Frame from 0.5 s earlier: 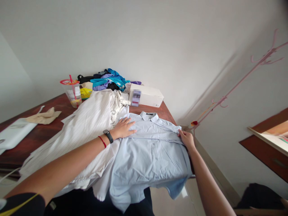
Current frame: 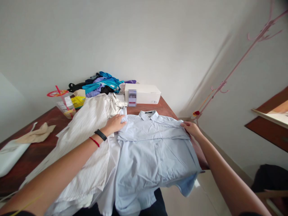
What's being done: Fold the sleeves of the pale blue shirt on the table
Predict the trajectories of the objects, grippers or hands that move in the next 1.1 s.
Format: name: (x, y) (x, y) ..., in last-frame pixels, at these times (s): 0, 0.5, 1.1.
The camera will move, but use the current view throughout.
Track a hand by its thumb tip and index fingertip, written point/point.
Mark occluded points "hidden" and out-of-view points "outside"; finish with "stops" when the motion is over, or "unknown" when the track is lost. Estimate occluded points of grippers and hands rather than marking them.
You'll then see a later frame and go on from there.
pale blue shirt: (155, 152) (155, 151) (155, 145)
left hand: (126, 122)/(126, 116) (127, 120)/(125, 117) (126, 110)/(125, 112)
right hand: (181, 124)/(182, 123) (178, 125)/(179, 123) (177, 117)/(177, 115)

